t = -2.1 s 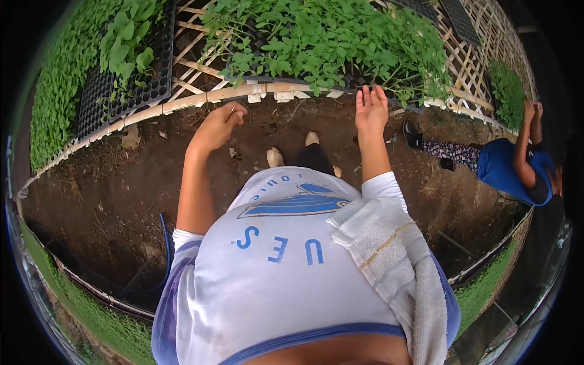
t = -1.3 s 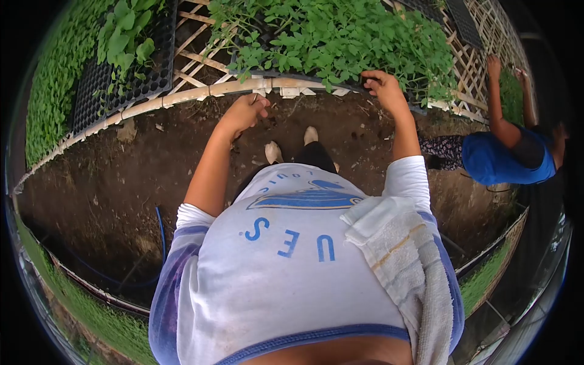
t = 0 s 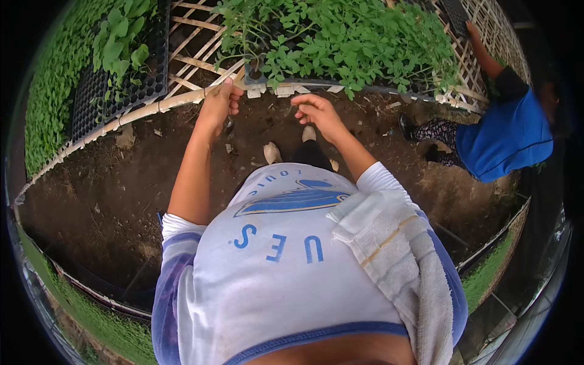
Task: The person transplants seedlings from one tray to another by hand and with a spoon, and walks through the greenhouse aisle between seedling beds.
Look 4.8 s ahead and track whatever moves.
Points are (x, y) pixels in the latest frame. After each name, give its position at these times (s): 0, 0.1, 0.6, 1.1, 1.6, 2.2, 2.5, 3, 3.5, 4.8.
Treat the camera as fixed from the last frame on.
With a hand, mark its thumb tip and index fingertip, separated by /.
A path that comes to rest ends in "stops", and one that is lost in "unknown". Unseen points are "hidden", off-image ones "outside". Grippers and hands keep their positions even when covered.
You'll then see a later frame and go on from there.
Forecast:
metal spoon: (228, 122) (220, 117) (231, 85) (243, 56) (235, 54) (225, 52) (185, 89) hidden hidden (137, 91)
black tray of tall tomato seedlings: (347, 46) (347, 46) (347, 46) (347, 46) (347, 46) (347, 46) (347, 46) (345, 40) (353, 34) (350, 39)
left hand: (230, 80)/(237, 93) (226, 74)/(231, 90) (264, 64)/(265, 61) (256, 56)/(255, 57) (263, 44)/(261, 43) (237, 50)/(237, 51) (173, 87)/(174, 87) (149, 95)/(148, 95) (243, 90)/(241, 89) (247, 58)/(250, 52)
right hand: (305, 106)/(299, 96) (272, 108)/(266, 91) (282, 90)/(284, 68) (283, 89)/(282, 69) (281, 80)/(286, 65) (274, 79)/(284, 65) (268, 91)/(271, 81) (329, 76)/(322, 80) (343, 55)/(336, 61) (296, 72)/(297, 74)

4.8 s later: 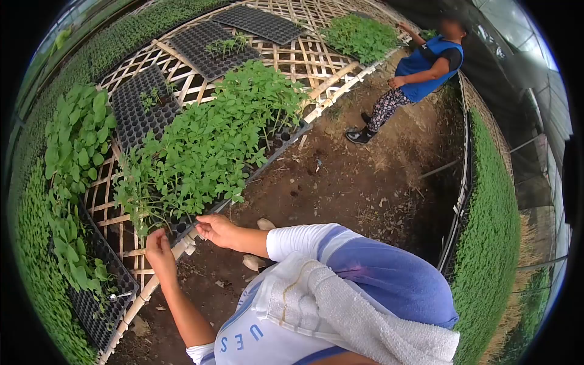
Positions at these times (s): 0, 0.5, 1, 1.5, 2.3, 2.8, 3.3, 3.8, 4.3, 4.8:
black tray of tall tomato seedlings: (214, 148) (216, 150) (216, 150) (215, 152) (233, 153) stops
single tomato seedling with soil plug: hidden (173, 200) (178, 200) (177, 201) (146, 198) (113, 143) (159, 79) (208, 46) (216, 50) (216, 46)
left hand: (160, 239)/(159, 233) (171, 211)/(173, 204) (173, 211)/(178, 203) (173, 207)/(176, 201) (152, 205)/(154, 204) (115, 146)/(117, 146) (161, 81)/(162, 82) (213, 51)/(212, 54) (218, 60)/(216, 59) (212, 43)/(211, 39)
right hand: (197, 217)/(199, 217) (196, 212)/(198, 211) (197, 214)/(197, 212) (195, 212)/(198, 212) (201, 218)/(202, 216) (245, 215)/(237, 208) (266, 208)/(262, 202) (322, 210)/(322, 210) (324, 197)/(322, 197) (340, 199)/(341, 193)

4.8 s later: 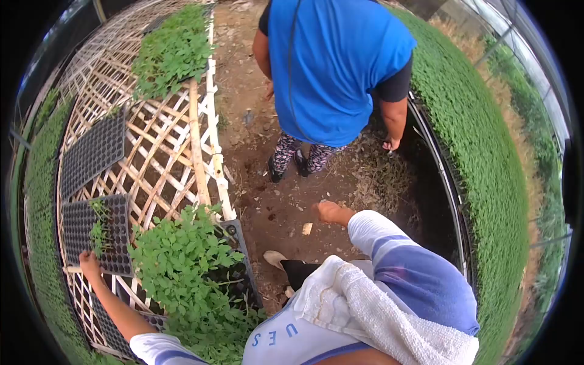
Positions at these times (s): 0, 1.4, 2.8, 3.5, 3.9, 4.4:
left hand: (92, 250)/(87, 247) (406, 344)/(416, 330) (352, 361)/(347, 351) (344, 362)/(332, 359) (356, 359)/(343, 358) (354, 354)/(341, 351)

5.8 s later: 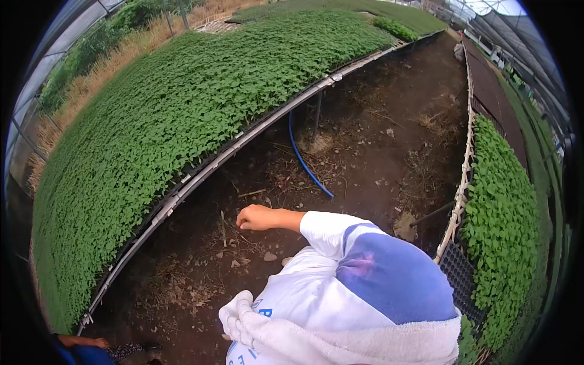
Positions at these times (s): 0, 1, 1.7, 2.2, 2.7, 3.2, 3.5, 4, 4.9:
right hand: (245, 230)/(242, 226) (271, 205)/(273, 207) (218, 319)/(219, 317) (200, 345)/(201, 343) (179, 363)/(178, 360) outside (263, 357)/(262, 356) (278, 364)/(278, 363) (322, 346)/(323, 354)

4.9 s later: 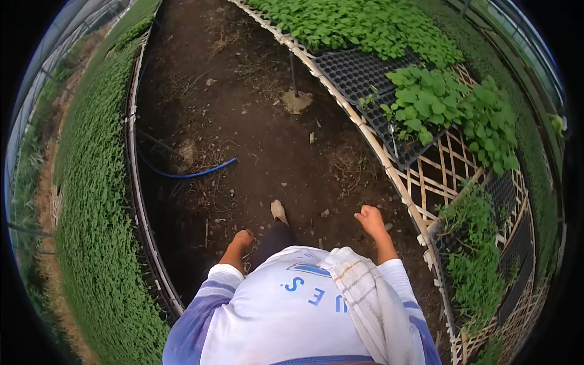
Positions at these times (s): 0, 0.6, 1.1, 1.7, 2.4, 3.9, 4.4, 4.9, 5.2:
left hand: (254, 240)/(251, 237) (203, 175)/(202, 178) (200, 132)/(200, 136) (165, 97)/(165, 100) (208, 88)/(210, 91) (221, 91)/(228, 93) (213, 91)/(217, 94) (211, 92)/(217, 96) (216, 92)/(222, 94)
right hand: (357, 217)/(367, 218) (346, 160)/(344, 165) (272, 74)/(274, 76) (211, 46)/(212, 47) (183, 55)/(183, 57) (177, 63)/(178, 65) (181, 64)/(182, 65) stops

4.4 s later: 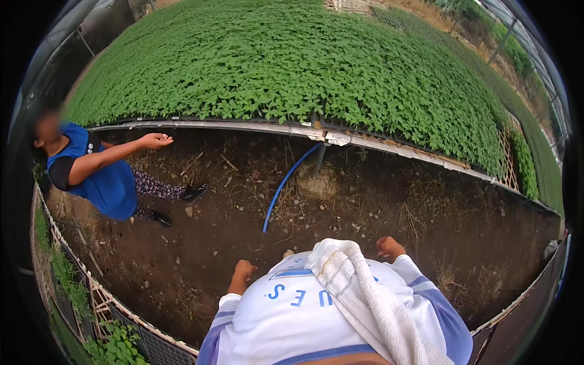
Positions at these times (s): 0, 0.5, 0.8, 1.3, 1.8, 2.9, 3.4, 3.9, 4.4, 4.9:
left hand: (257, 268)/(251, 269) (258, 265)/(252, 268) (256, 271)/(250, 273) (255, 268)/(249, 270) (249, 274)/(244, 273) (251, 270)/(246, 272) (248, 275)/(243, 279) (240, 296)/(239, 301) (172, 301)/(177, 308) (153, 287)/(157, 292)
right hand: (378, 245)/(376, 245) (376, 246)/(374, 246) (374, 246)/(371, 246) (371, 248)/(369, 249) (367, 249)/(365, 250) (366, 250)/(366, 251) (361, 237)/(359, 237) (298, 195)/(299, 198) (200, 211)/(200, 213) (138, 198)/(139, 199)

